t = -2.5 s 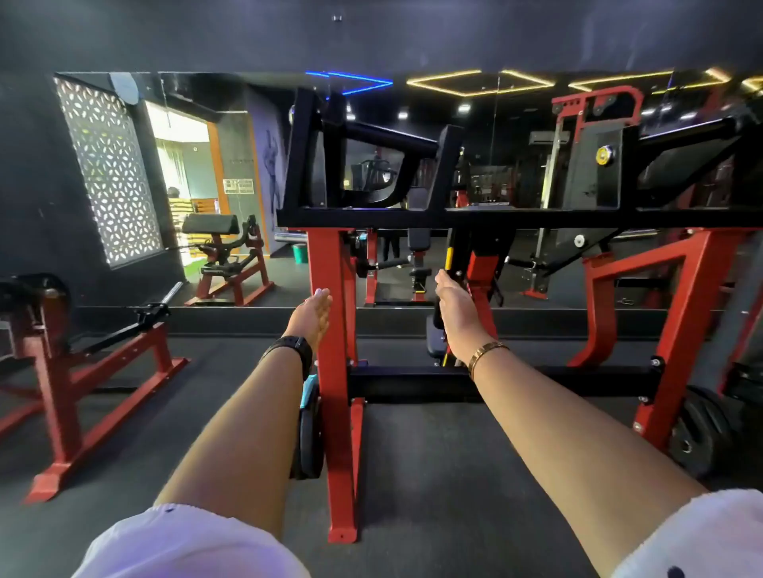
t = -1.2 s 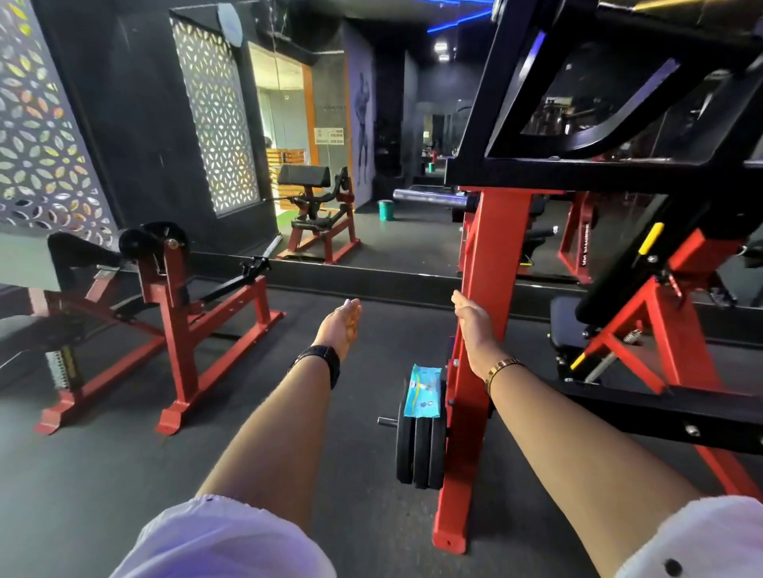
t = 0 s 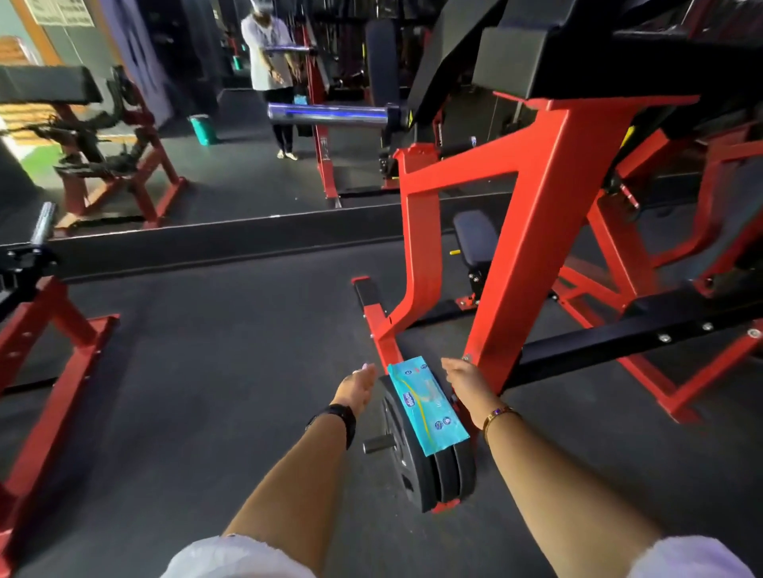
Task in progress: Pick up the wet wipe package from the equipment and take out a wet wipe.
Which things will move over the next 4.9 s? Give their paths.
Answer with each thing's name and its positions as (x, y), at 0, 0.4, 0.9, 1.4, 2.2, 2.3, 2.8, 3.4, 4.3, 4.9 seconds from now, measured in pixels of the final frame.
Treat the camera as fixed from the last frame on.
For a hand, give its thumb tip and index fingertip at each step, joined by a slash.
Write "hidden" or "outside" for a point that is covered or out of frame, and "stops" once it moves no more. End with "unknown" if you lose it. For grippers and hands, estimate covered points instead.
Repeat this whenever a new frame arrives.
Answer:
turquoise wet wipe package: (427, 405) (427, 405) (428, 408) (432, 418) (431, 423) (430, 423) (440, 421) (447, 430) (447, 430) hidden
white wet wipe: hidden hidden hidden hidden (423, 400) (423, 395) (436, 390) (412, 358) (269, 326) (106, 300)
left hand: (381, 365)/(380, 376) (396, 363)/(395, 371) (406, 388)/(411, 372) (415, 388)/(417, 382) (410, 383)/(410, 389) (412, 381)/(411, 387) (411, 395)/(419, 387) (409, 344)/(410, 357) (261, 325)/(268, 325) (64, 280)/(102, 289)
right hand: (452, 381)/(436, 367) (431, 391)/(423, 390) (424, 397)/(423, 397) (427, 397)/(427, 387) (415, 404)/(423, 398) (420, 399)/(424, 400) (451, 382)/(448, 388) (419, 340)/(418, 342) (280, 317)/(276, 321) (118, 284)/(115, 293)

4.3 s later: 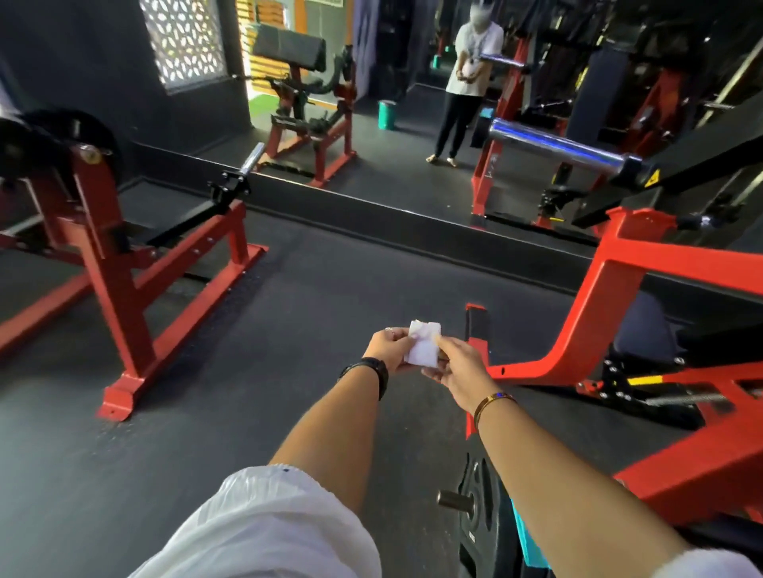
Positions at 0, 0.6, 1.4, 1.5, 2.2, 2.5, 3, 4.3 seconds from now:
white wet wipe: (422, 343) (294, 253) (325, 153) (328, 149) (321, 102) (318, 94) (275, 80) (164, 90)
left hand: (415, 339)/(420, 341) (274, 224)/(295, 242) (313, 125)/(328, 146) (316, 120)/(330, 140) (312, 84)/(323, 98) (307, 76)/(317, 89) (263, 66)/(273, 78) (153, 80)/(156, 93)
right hand: (437, 340)/(431, 341) (308, 243)/(302, 249) (343, 135)/(331, 152) (341, 130)/(330, 145) (330, 89)/(323, 101) (323, 79)/(317, 90) (276, 68)/(273, 78) (151, 80)/(164, 91)

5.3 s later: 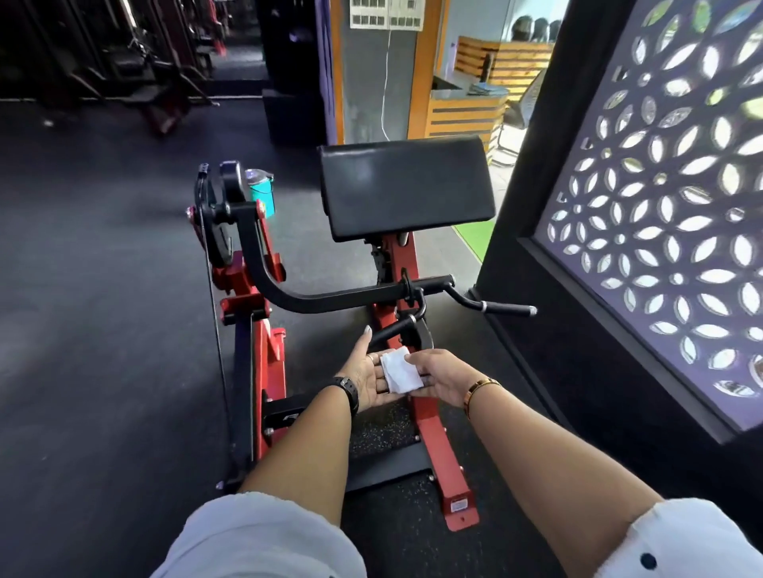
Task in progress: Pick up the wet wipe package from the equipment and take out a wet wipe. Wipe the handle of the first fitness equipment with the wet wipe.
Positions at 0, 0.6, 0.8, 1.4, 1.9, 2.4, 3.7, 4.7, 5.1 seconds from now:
white wet wipe: (401, 371) (397, 301) (395, 295) (391, 311) (390, 327) (395, 320) (387, 328) (378, 332) (372, 329)
left hand: (372, 325)/(406, 355) (376, 267)/(399, 294) (372, 263)/(395, 290) (365, 331)/(362, 329) (370, 346)/(364, 338) (368, 343)/(361, 334) stops
right hand: (405, 358)/(403, 361) (400, 296)/(400, 298) (397, 295)/(397, 292) (395, 310)/(390, 311) (411, 336)/(393, 324) (408, 327)/(394, 315) (411, 340)/(386, 330) (403, 339)/(380, 335) (390, 340)/(367, 333)

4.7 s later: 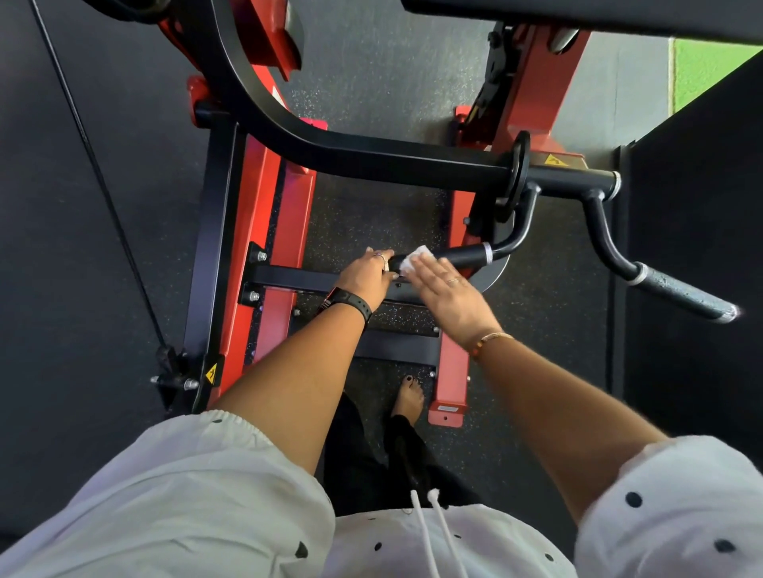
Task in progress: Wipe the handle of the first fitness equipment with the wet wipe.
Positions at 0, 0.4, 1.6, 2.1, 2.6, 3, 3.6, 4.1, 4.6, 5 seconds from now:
white wet wipe: (415, 260) (405, 254) hidden (368, 261) (449, 247) (446, 255) (482, 244) (456, 250) (454, 282) (405, 290)
left hand: (389, 269)/(391, 249) (386, 268)/(392, 251) (343, 240)/(358, 249) (342, 234)/(370, 249) (388, 270)/(388, 251) (384, 266)/(388, 244) (394, 282)/(396, 240) (395, 269)/(394, 239) (400, 275)/(405, 233) (393, 281)/(414, 243)
right hand: (451, 295)/(417, 266) (427, 289)/(396, 256) (378, 281)/(370, 264) (383, 276)/(370, 253) (473, 257)/(455, 235) (476, 283)/(439, 263) (508, 265)/(481, 240) (484, 264)/(470, 227) (459, 286)/(452, 274) (406, 294)/(397, 275)

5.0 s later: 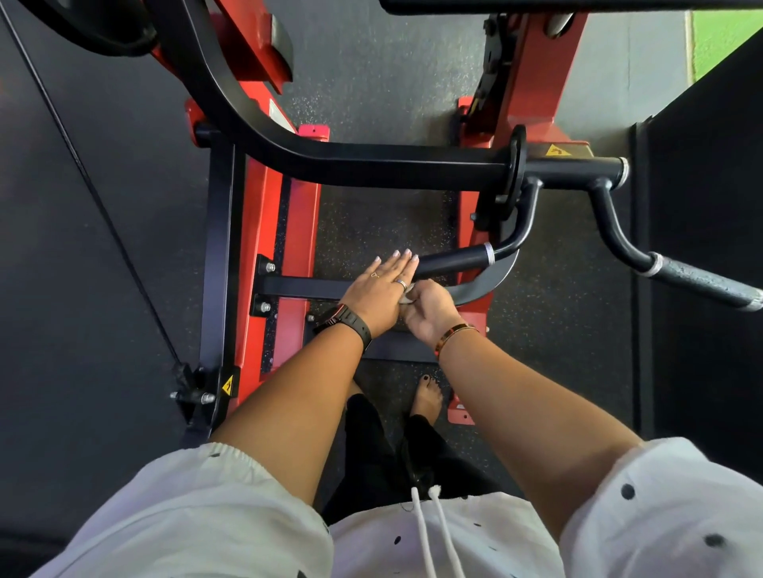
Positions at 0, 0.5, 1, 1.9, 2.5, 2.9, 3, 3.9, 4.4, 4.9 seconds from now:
white wet wipe: (408, 296) (438, 284) (474, 249) (409, 255) (435, 253) (451, 252) (451, 252) (448, 250) (413, 257) (394, 253)
left hand: (395, 288)/(413, 248) (391, 280)/(413, 246) (403, 279)/(411, 244) (388, 276)/(387, 251) (389, 274)/(389, 252) (406, 281)/(408, 245) (415, 288)/(422, 251) (407, 301)/(415, 255) (381, 311)/(394, 270) (342, 260)/(378, 264)
right hand: (409, 300)/(399, 281) (440, 296)/(435, 274) (487, 275)/(486, 235) (422, 294)/(404, 260) (429, 286)/(403, 250) (471, 265)/(457, 229) (459, 277)/(438, 237) (453, 256)/(451, 249) (435, 290)/(411, 262) (393, 287)/(370, 271)

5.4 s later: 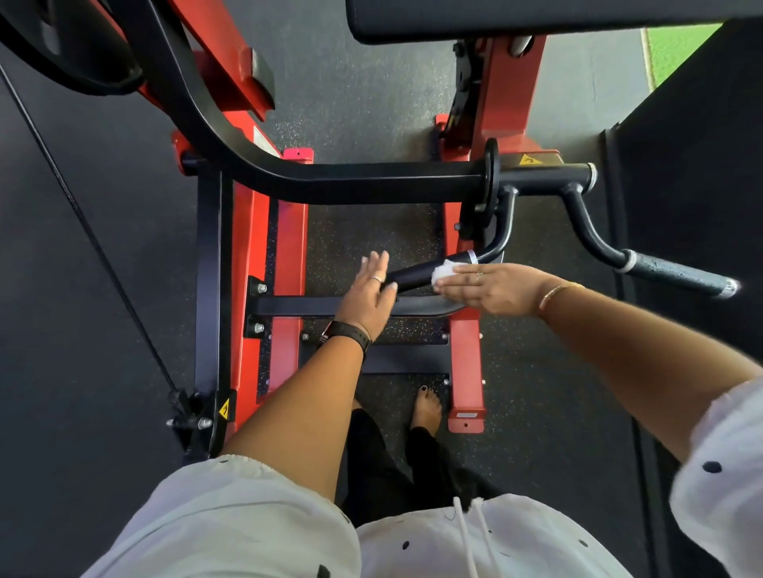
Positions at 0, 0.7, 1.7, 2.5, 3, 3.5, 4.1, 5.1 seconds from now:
white wet wipe: (446, 274) (474, 262) (495, 270) (426, 259) (493, 269) (532, 277) (596, 282) (745, 286)
left hand: (392, 279)/(382, 250) (403, 318)/(401, 259) (386, 316)/(398, 260) (391, 315)/(397, 260) (429, 278)/(415, 245) (509, 232)/(524, 257) (575, 216)/(584, 265) (725, 224)/(721, 270)
right hand: (472, 290)/(448, 283) (490, 302)/(471, 256) (490, 282)/(496, 262) (436, 294)/(413, 259) (506, 280)/(493, 256) (572, 246)/(533, 258) (673, 255)/(605, 262) outside/(748, 271)

